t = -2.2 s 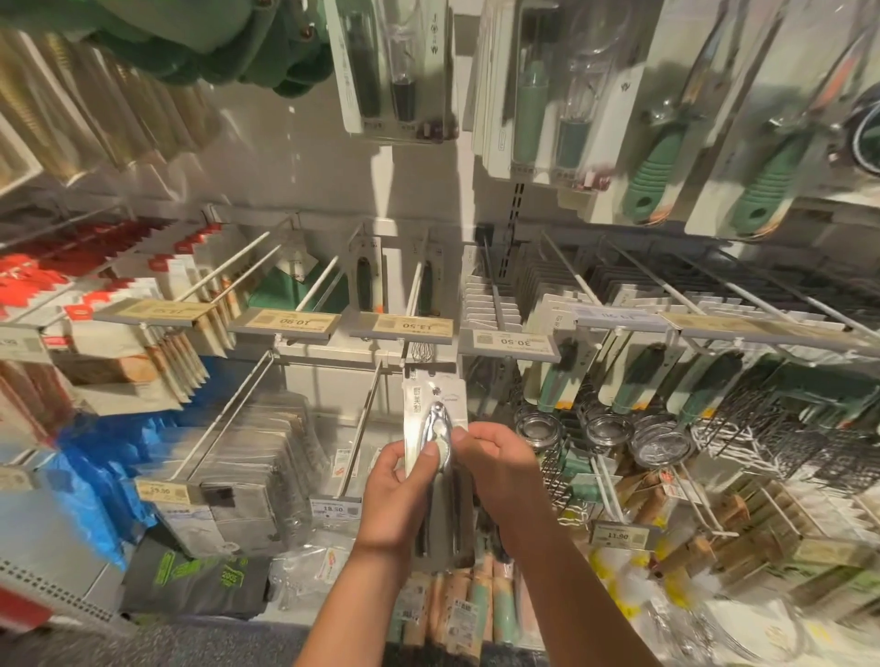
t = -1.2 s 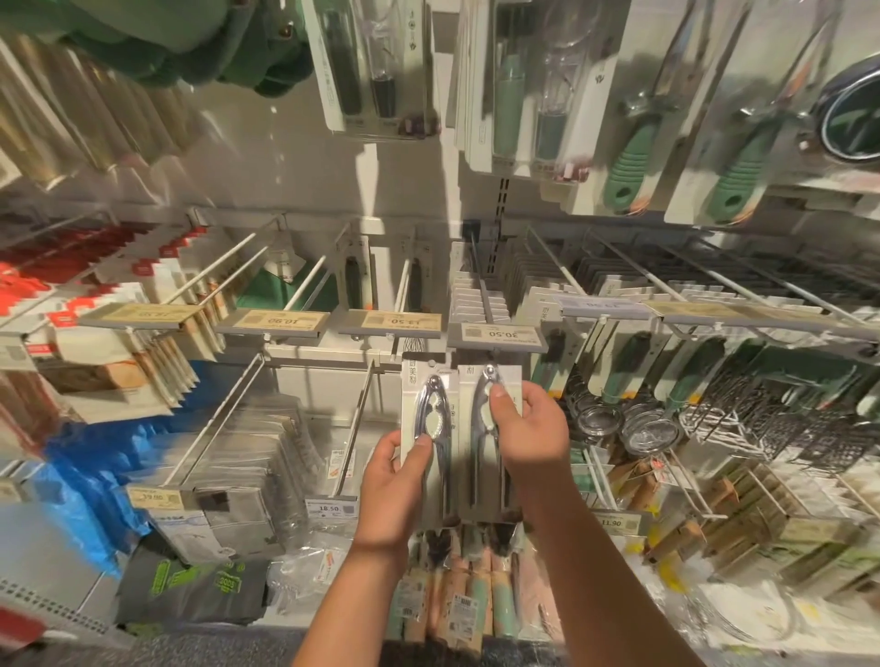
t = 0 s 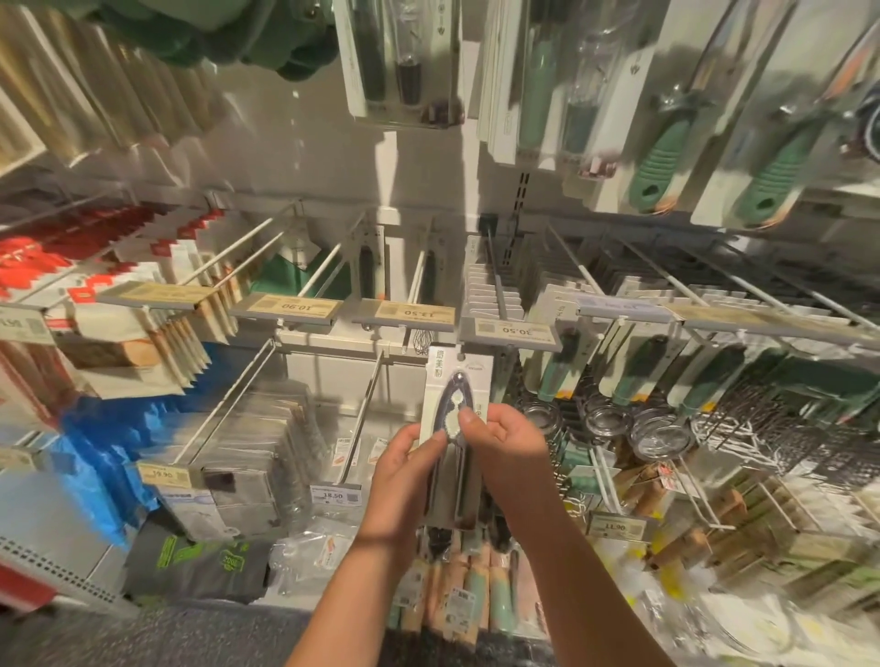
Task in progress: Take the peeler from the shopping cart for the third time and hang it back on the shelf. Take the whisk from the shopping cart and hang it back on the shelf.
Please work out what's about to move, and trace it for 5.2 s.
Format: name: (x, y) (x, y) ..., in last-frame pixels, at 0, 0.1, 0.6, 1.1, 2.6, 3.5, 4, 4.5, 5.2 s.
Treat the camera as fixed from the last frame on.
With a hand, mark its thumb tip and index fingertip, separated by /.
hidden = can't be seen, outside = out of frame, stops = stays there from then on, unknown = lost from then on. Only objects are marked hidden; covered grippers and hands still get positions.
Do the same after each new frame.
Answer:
silver peeler on white card: (454, 440) (459, 435) (490, 436) (484, 402) hidden hidden hidden hidden hidden
silver peeler on white card: (435, 419) (436, 415) (467, 425) (468, 394) hidden hidden hidden hidden hidden
left hand: (445, 422)/(435, 411) (454, 422)/(449, 419) (467, 421)/(477, 417) (467, 428)/(462, 405) outside outside outside outside outside
right hand: (461, 415)/(479, 442) (458, 408)/(477, 435) (500, 402)/(496, 414) (492, 366)/(503, 382) outside outside outside outside outside

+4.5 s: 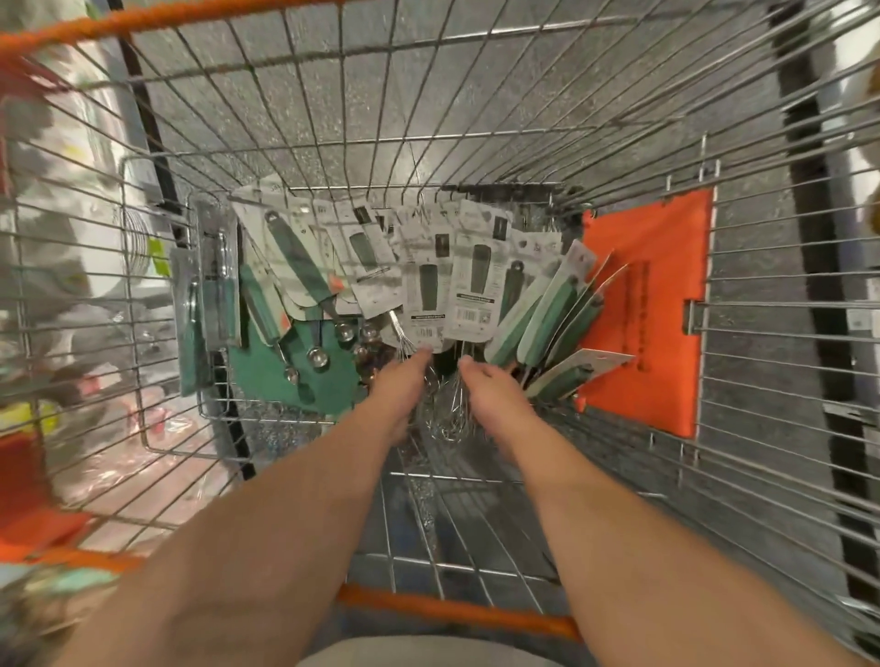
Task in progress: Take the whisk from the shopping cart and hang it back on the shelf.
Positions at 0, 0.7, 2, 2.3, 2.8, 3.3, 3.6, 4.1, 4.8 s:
green-handled whisk on card: (470, 323) (462, 326) outside hidden hidden hidden hidden outside hidden
green-handled whisk on card: (428, 337) (418, 296) outside outside outside outside outside hidden hidden
green-handled whisk on card: (381, 303) (400, 328) outside outside outside outside outside outside outside
left hand: (428, 340)/(412, 358) (448, 380)/(449, 374) outside/(5, 637) outside outside outside outside unknown
right hand: (464, 353)/(465, 364) (464, 347)/(465, 333) (11, 640)/outside outside unknown

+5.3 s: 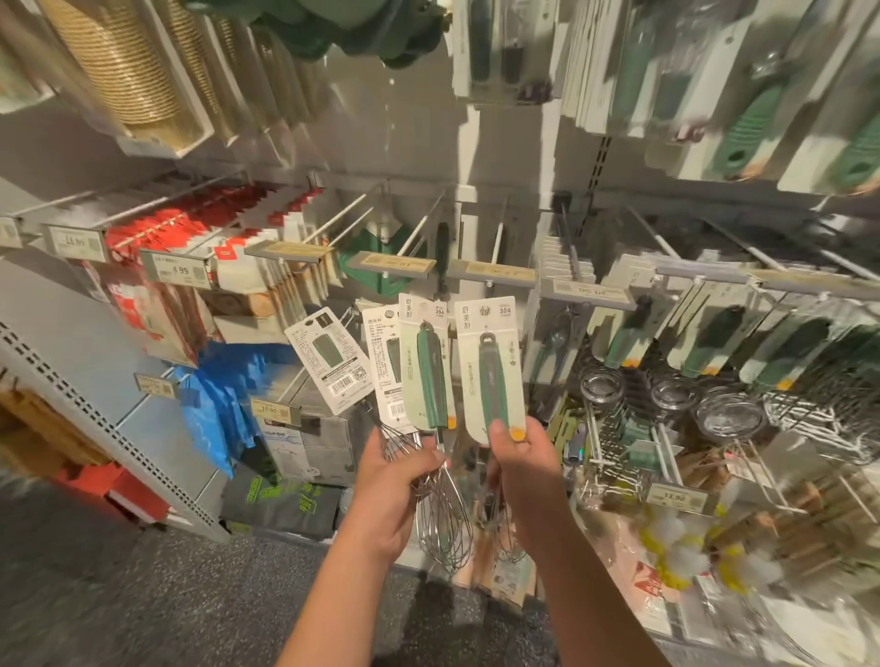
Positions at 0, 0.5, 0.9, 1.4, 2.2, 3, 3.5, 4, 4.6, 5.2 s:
green-handled whisk on card: (498, 429) (489, 415) (478, 373) (483, 363) hidden hidden hidden hidden hidden hidden
green-handled whisk on card: (436, 424) (438, 404) (436, 407) (445, 420) (481, 430) (468, 361) hidden hidden hidden hidden
green-handled whisk on card: (399, 413) (396, 394) (396, 393) (406, 401) (412, 419) (425, 404) (446, 407) (447, 422) (441, 439) (477, 425)
green-handled whisk on card: (356, 400) (355, 379) (356, 379) (369, 388) (361, 388) (373, 375) (397, 384) (399, 391) (394, 403) (392, 392)
left hand: (456, 463)/(392, 417) (448, 444)/(420, 399) (451, 447)/(417, 401) (459, 456)/(425, 409) (442, 463)/(417, 415) (428, 390)/(404, 388) (450, 431)/(448, 415) (446, 434)/(448, 419) (438, 436)/(441, 434) (441, 438)/(437, 427)
right hand: (492, 426)/(497, 421) (487, 408)/(493, 406) (477, 390)/(496, 393) (455, 390)/(452, 390) (484, 386)/(481, 376) (482, 352)/(484, 374) (452, 358)/(442, 359) (457, 342)/(449, 352) (444, 370)/(433, 362) (467, 342)/(483, 338)

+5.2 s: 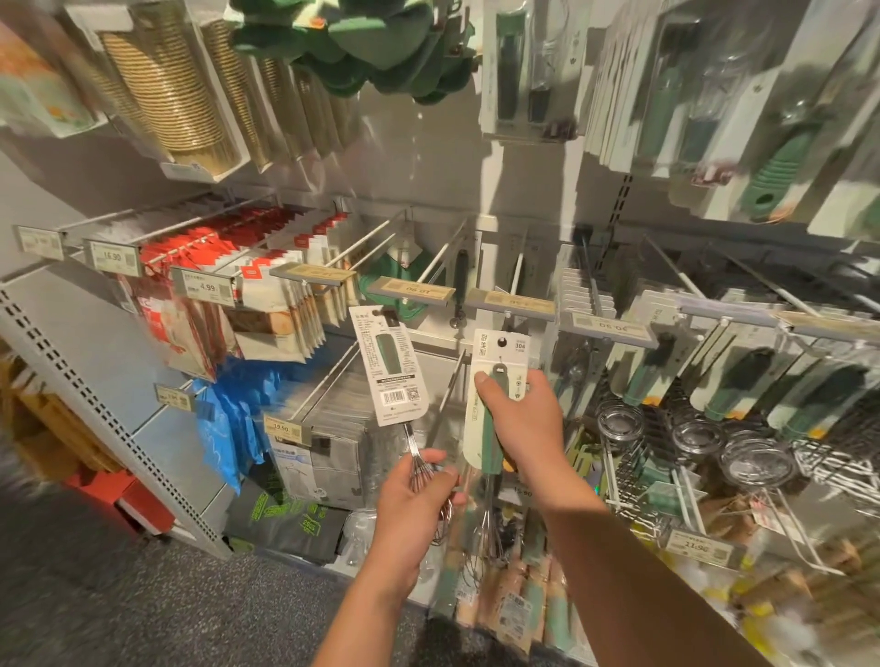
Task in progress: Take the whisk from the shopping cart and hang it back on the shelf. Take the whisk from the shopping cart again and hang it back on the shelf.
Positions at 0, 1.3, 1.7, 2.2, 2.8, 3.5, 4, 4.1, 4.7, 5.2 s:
green-handled whisk on card: (491, 461) (493, 393) (493, 393) hidden hidden hidden hidden hidden hidden hidden
green-handled whisk on card: (406, 419) (435, 456) (451, 479) (487, 468) (487, 410) (492, 392) hidden hidden hidden hidden
left hand: (453, 470)/(448, 458) (428, 458)/(437, 469) (450, 447)/(454, 425) (451, 447)/(453, 435) (469, 415)/(467, 409) (492, 461)/(497, 467) outside outside outside outside
right hand: (483, 372)/(500, 369) (436, 389)/(409, 392) (441, 414)/(429, 429) (488, 377)/(488, 378) (495, 342)/(503, 363) (514, 424)/(510, 445) outside outside outside outside

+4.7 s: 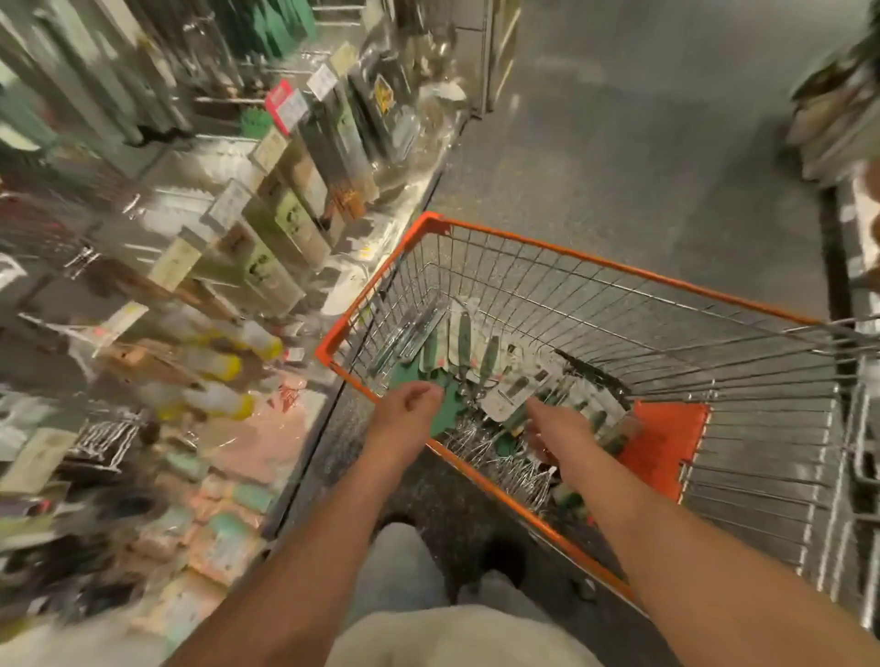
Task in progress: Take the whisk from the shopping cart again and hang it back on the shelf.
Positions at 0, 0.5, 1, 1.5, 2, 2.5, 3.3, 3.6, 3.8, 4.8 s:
green-handled whisk on card: hidden (569, 456) (569, 456) (566, 455) (590, 428) (569, 383) (224, 466) (32, 541) outside outside
green-handled whisk on card: hidden (549, 445) (549, 445) (549, 447) (573, 423) (548, 381) (213, 468) (46, 547) outside outside
bunch of green-handled whisks on cards: hidden (532, 431) (532, 431) (531, 435) (549, 411) (532, 378) (174, 503) outside outside outside
left hand: (442, 389)/(446, 392) (501, 394)/(499, 399) (541, 423)/(517, 426) (562, 439)/(535, 451) (585, 433)/(572, 434) (600, 391)/(563, 407) (246, 480)/(266, 464) (96, 528)/(112, 538) outside outside
right hand: (527, 396)/(531, 420) (572, 448)/(562, 466) (573, 433)/(563, 458) (584, 447)/(549, 456) (616, 422)/(574, 420) (625, 386)/(552, 397) (197, 404)/(217, 409) outside outside outside

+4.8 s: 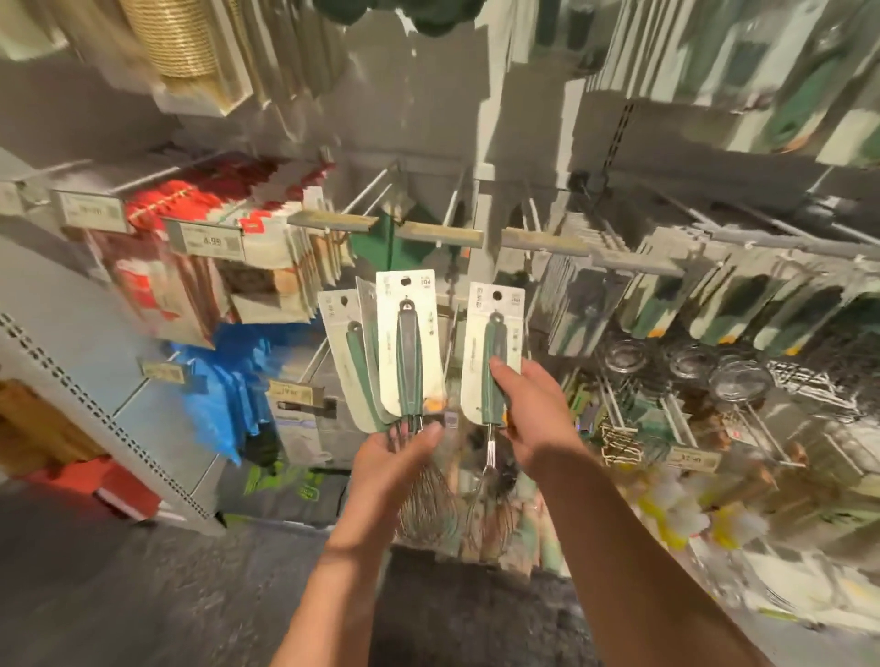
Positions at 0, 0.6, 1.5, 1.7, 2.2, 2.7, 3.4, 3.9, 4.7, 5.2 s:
green-handled whisk on card: (492, 417) (512, 388) (511, 332) (520, 315) hidden hidden hidden hidden hidden hidden
green-handled whisk on card: (411, 410) (450, 376) (465, 375) (474, 376) (487, 372) (492, 383) (518, 391) (539, 403) (504, 333) (525, 324)
green-handled whisk on card: hidden hidden hidden hidden (464, 370) (466, 379) (454, 399) (472, 399) (469, 396) (489, 398)
bunch of green-handled whisks on cards: (373, 419) (415, 380) (429, 381) (440, 378) (449, 380) (442, 387) (420, 400) (436, 396) (428, 390) (449, 394)
left hand: (446, 433)/(439, 440) (480, 395)/(491, 413) (500, 384)/(500, 392) (513, 386)/(503, 414) (502, 377)/(487, 411) (493, 396)/(493, 408) (465, 410)/(471, 418) (483, 414)/(474, 435) (477, 402)/(470, 422) (494, 411)/(489, 433)
right hand: (489, 359)/(485, 361) (520, 338)/(518, 360) (506, 315)/(509, 324) (482, 327)/(483, 335) (447, 343)/(463, 330) (468, 352)/(469, 334) (497, 359)/(491, 347) (535, 350)/(522, 349) (517, 316)/(528, 327) (473, 326)/(467, 330)

